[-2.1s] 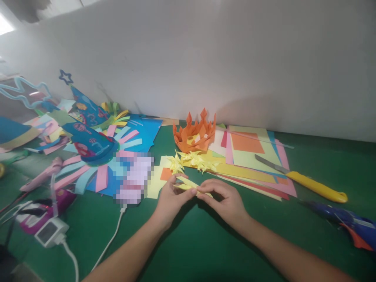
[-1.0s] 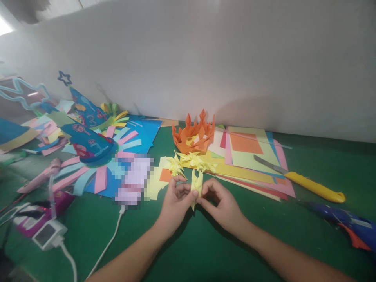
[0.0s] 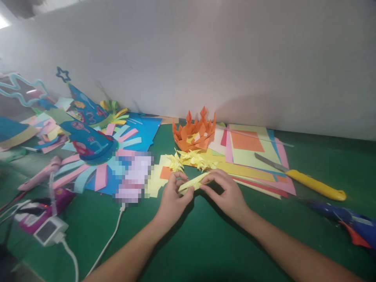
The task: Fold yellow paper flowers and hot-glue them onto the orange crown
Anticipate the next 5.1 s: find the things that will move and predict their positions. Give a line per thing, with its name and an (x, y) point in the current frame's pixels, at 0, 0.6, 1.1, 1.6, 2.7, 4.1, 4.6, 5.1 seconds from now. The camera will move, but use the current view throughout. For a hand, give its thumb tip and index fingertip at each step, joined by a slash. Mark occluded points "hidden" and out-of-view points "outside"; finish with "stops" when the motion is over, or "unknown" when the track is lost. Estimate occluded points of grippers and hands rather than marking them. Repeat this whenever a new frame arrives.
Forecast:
yellow folded paper flower: (193, 183) (194, 182) (193, 183) (193, 182) (193, 184) (199, 189) (198, 189) (196, 191)
left hand: (195, 187)/(185, 180) (199, 187)/(185, 181) (197, 186)/(186, 184) (199, 187)/(190, 184) (197, 190)/(190, 183) (199, 192)/(196, 184) (194, 188)/(194, 189) (190, 187)/(194, 190)
right hand: (202, 184)/(204, 186) (203, 185)/(203, 189) (200, 187)/(200, 190) (201, 185)/(201, 187) (199, 190)/(200, 189) (205, 187)/(205, 190) (204, 187)/(203, 190) (202, 189)/(201, 193)

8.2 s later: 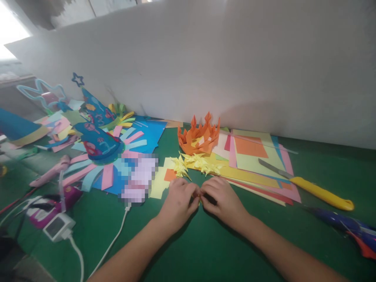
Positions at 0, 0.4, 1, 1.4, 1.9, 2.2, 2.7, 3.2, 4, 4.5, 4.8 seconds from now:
yellow folded paper flower: (200, 200) (198, 190) (202, 189) (205, 190) (204, 196) (201, 193) (200, 192) (201, 193) (201, 194) stops
left hand: (197, 196)/(199, 197) (192, 190)/(193, 189) (194, 189)/(195, 189) (196, 192)/(202, 193) (202, 199)/(202, 201) (199, 195)/(200, 198) (198, 193)/(197, 196) (199, 195)/(198, 197) (201, 196)/(200, 198) (201, 197)/(201, 199) (202, 198)/(202, 200)
right hand: (202, 195)/(202, 199) (206, 190)/(205, 178) (204, 185)/(201, 181) (205, 184)/(198, 180) (203, 186)/(199, 177) (207, 184)/(205, 183) (201, 191)/(205, 189) (203, 191)/(205, 191) (202, 190)/(207, 189) (204, 190)/(207, 183) (204, 192)/(208, 182)

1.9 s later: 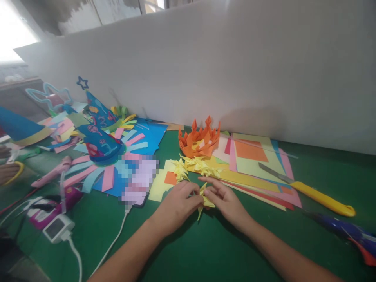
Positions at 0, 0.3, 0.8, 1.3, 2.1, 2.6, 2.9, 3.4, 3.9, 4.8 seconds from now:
yellow folded paper flower: (204, 199) (201, 196) (201, 195) (201, 196) (202, 197) (202, 198) (204, 199) (204, 199) (203, 203) (192, 196)
left hand: (202, 202)/(202, 204) (199, 198)/(200, 201) (198, 196)/(197, 199) (199, 198)/(198, 200) (201, 199)/(200, 201) (201, 200)/(201, 202) (202, 201)/(202, 203) (201, 202)/(202, 203) (199, 204)/(200, 208) (172, 176)/(173, 171)
right hand: (203, 189)/(199, 180) (207, 187)/(205, 187) (201, 194)/(205, 192) (203, 195)/(205, 194) (202, 193)/(207, 192) (204, 193)/(207, 186) (204, 195)/(208, 185) (204, 192)/(205, 191) (204, 194)/(201, 195) (202, 197)/(203, 195)

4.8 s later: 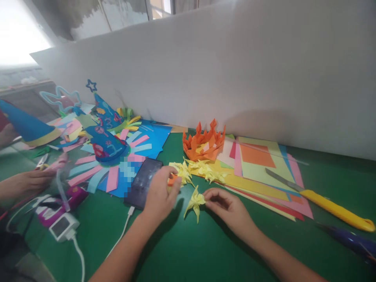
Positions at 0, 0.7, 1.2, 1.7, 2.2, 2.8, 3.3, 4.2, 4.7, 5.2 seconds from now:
yellow folded paper flower: (196, 201) (201, 194) (201, 197) (202, 199) (201, 202) (203, 207) (204, 210) (200, 214) (202, 214) (203, 212)
left hand: (176, 179)/(177, 175) (197, 204)/(207, 194) (199, 201)/(203, 197) (198, 200)/(201, 202) (200, 203)/(205, 202) (201, 205)/(204, 208) (203, 209)/(206, 212) (207, 210)/(202, 210) (201, 212)/(204, 215) (202, 210)/(204, 212)
right hand: (206, 203)/(207, 200) (210, 197)/(210, 195) (207, 199)/(207, 197) (207, 198)/(205, 197) (205, 202)/(206, 202) (206, 201)/(208, 201) (207, 204)/(218, 208) (208, 205)/(206, 211) (206, 206)/(209, 215) (207, 202)/(209, 211)

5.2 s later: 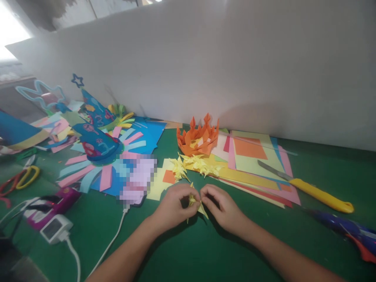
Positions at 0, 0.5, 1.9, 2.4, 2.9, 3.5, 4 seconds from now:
yellow folded paper flower: (197, 205) (192, 192) (192, 192) (192, 193) (192, 192) (194, 196) (195, 195)
left hand: (197, 203)/(199, 205) (192, 193)/(192, 188) (193, 196)/(191, 187) (192, 198)/(192, 187) (192, 198)/(192, 187) (195, 199)/(195, 189) (195, 197)/(194, 188)

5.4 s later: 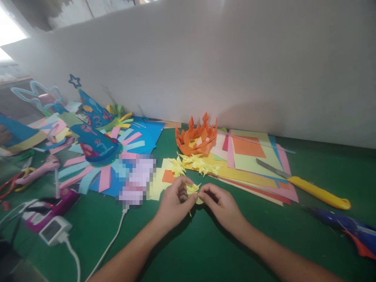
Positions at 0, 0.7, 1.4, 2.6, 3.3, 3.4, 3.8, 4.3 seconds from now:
right hand: (200, 192)/(201, 199) (197, 197)/(198, 204) (197, 197)/(200, 203) (200, 196)/(199, 199) (200, 197)/(198, 203) (201, 199)/(197, 202) (203, 200)/(197, 201) (204, 198)/(200, 204)

